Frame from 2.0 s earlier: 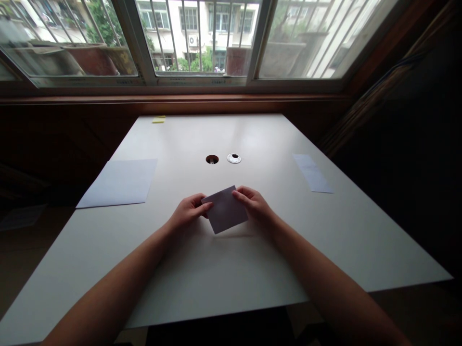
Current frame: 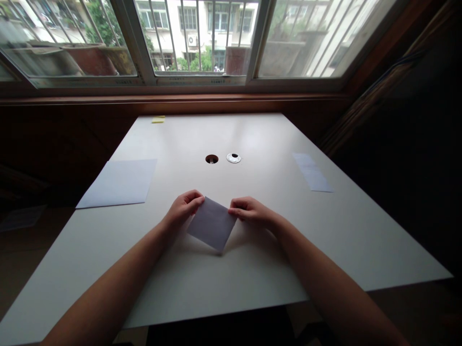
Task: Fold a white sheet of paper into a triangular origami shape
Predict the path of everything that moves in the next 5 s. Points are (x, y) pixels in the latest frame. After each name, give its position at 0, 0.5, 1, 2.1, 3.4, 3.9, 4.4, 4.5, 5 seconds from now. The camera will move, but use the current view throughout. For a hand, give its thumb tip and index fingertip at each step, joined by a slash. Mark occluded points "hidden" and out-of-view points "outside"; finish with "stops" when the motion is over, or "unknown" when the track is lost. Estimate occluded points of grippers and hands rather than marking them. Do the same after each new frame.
folded white paper square: (212, 225) (214, 232) (226, 237) (213, 224) (232, 214) (218, 193) stops
left hand: (205, 198)/(203, 206) (207, 204)/(200, 213) (217, 210)/(213, 219) (204, 198)/(200, 206) (209, 209)/(216, 206) (201, 202)/(208, 198) (207, 207)/(214, 203) (208, 208)/(215, 204) (209, 210)/(217, 206)
right hand: (230, 212)/(237, 218) (230, 217)/(233, 220) (223, 212)/(223, 214) (232, 205)/(234, 208) (236, 192)/(236, 197) (251, 181)/(246, 181) (226, 208)/(221, 201) stops

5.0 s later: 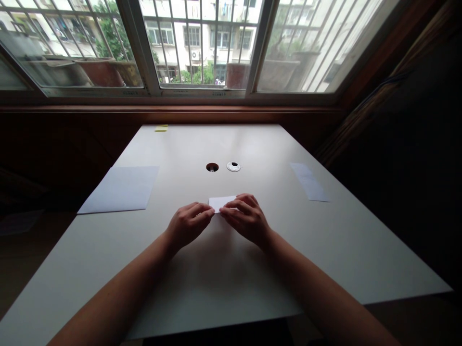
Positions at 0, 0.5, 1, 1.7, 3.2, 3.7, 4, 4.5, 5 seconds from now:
folded white paper square: (221, 204) (222, 206) (217, 200) (219, 202) (216, 207) (212, 206) (210, 207) (214, 206) (219, 204)
left hand: (209, 218)/(218, 214) (211, 221)/(220, 218) (200, 213)/(208, 209) (201, 213)/(207, 209) (212, 222)/(222, 217) (212, 222)/(221, 217) (212, 222)/(220, 219) (212, 223)/(218, 220) (202, 210)/(206, 209)
right hand: (226, 216)/(220, 211) (227, 220)/(220, 218) (238, 210)/(232, 210) (233, 211)/(227, 201) (226, 218)/(221, 213) (226, 220)/(223, 219) (225, 222)/(221, 220) (226, 223)/(221, 222) (235, 216)/(230, 214)

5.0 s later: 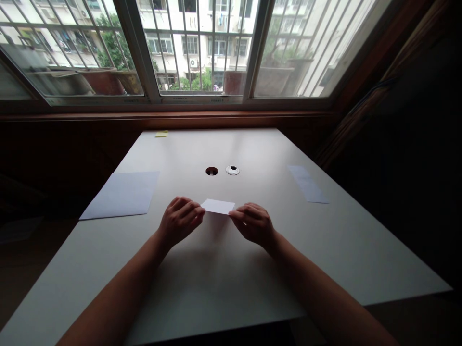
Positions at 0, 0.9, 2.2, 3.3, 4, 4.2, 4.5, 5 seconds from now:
left hand: (201, 213)/(205, 212) (195, 206)/(198, 194) (196, 205)/(200, 194) (203, 214)/(210, 208) (207, 219)/(216, 215) (206, 217)/(214, 212) (206, 217)/(214, 211) (210, 222)/(218, 219)
right hand: (234, 219)/(228, 216) (245, 200)/(244, 199) (236, 202)/(237, 207) (232, 215)/(225, 210) (229, 218)/(221, 212) (231, 216)/(226, 211) (232, 218)/(227, 213) (225, 224)/(218, 220)

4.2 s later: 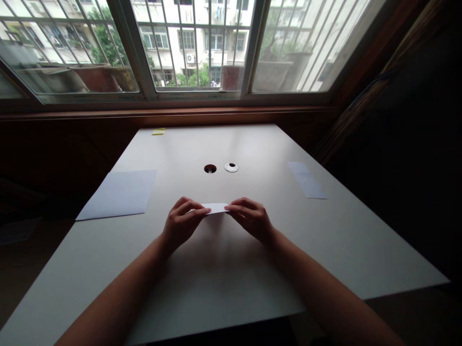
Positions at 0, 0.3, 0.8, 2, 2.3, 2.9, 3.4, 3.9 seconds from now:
folded white paper square: (216, 208) (217, 207) (214, 208) (218, 202) (215, 206) (212, 205) (218, 208) (217, 218)
left hand: (205, 215)/(213, 211) (205, 215)/(213, 209) (209, 221)/(217, 217) (198, 211)/(198, 195) (203, 211)/(206, 208) (198, 203)/(200, 195) (201, 211)/(209, 207) (199, 204)/(206, 199)
right hand: (231, 214)/(225, 209) (231, 216)/(226, 211) (224, 222)/(217, 218) (236, 210)/(231, 206) (235, 211)/(231, 207) (234, 206)/(227, 200) (231, 214)/(220, 207) (233, 218)/(220, 218)

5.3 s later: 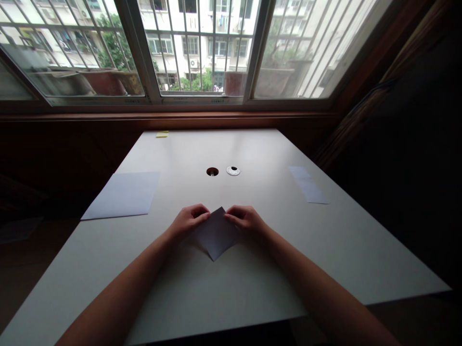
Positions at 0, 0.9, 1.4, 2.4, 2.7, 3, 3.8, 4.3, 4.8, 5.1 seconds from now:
folded white paper square: (217, 234) (209, 249) (208, 251) (222, 231) (225, 225) (221, 231) (217, 219) (210, 245) (213, 238) (208, 230)
left hand: (211, 214)/(210, 218) (211, 219)/(212, 222) (211, 220)/(211, 223) (207, 215)/(207, 220) (205, 213)/(204, 216) (209, 217)/(209, 219) (205, 210)/(206, 213) (210, 217)/(209, 220) (207, 213)/(203, 219) (201, 206)/(196, 214)
right hand: (226, 217)/(226, 219) (217, 222)/(216, 223) (212, 220)/(212, 223) (227, 205)/(230, 211) (231, 200)/(235, 207) (225, 205)/(227, 211) (226, 202)/(225, 205) (211, 224)/(212, 224) (217, 218)/(218, 220) (226, 211)/(227, 214)

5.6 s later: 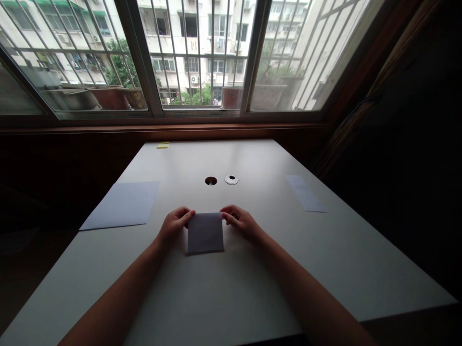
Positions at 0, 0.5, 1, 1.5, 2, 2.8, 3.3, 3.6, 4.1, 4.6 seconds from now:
folded white paper square: (206, 233) (219, 235) (219, 234) (216, 242) (220, 253) (208, 241) (207, 222) (210, 220) (214, 218) (215, 218)
left hand: (195, 212)/(194, 220) (199, 216)/(199, 223) (201, 217)/(201, 222) (202, 221)/(201, 227) (210, 228)/(209, 233) (199, 218)/(196, 224) (187, 209)/(189, 214) (190, 210)/(192, 214) (191, 209)/(196, 218) (191, 210)/(197, 219)
right hand: (224, 214)/(222, 215) (225, 214)/(226, 219) (226, 214)/(227, 219) (224, 216)/(222, 215) (214, 228)/(214, 230) (223, 221)/(224, 224) (230, 210)/(226, 210) (224, 218)/(224, 220) (229, 212)/(230, 215) (229, 212)/(231, 215)

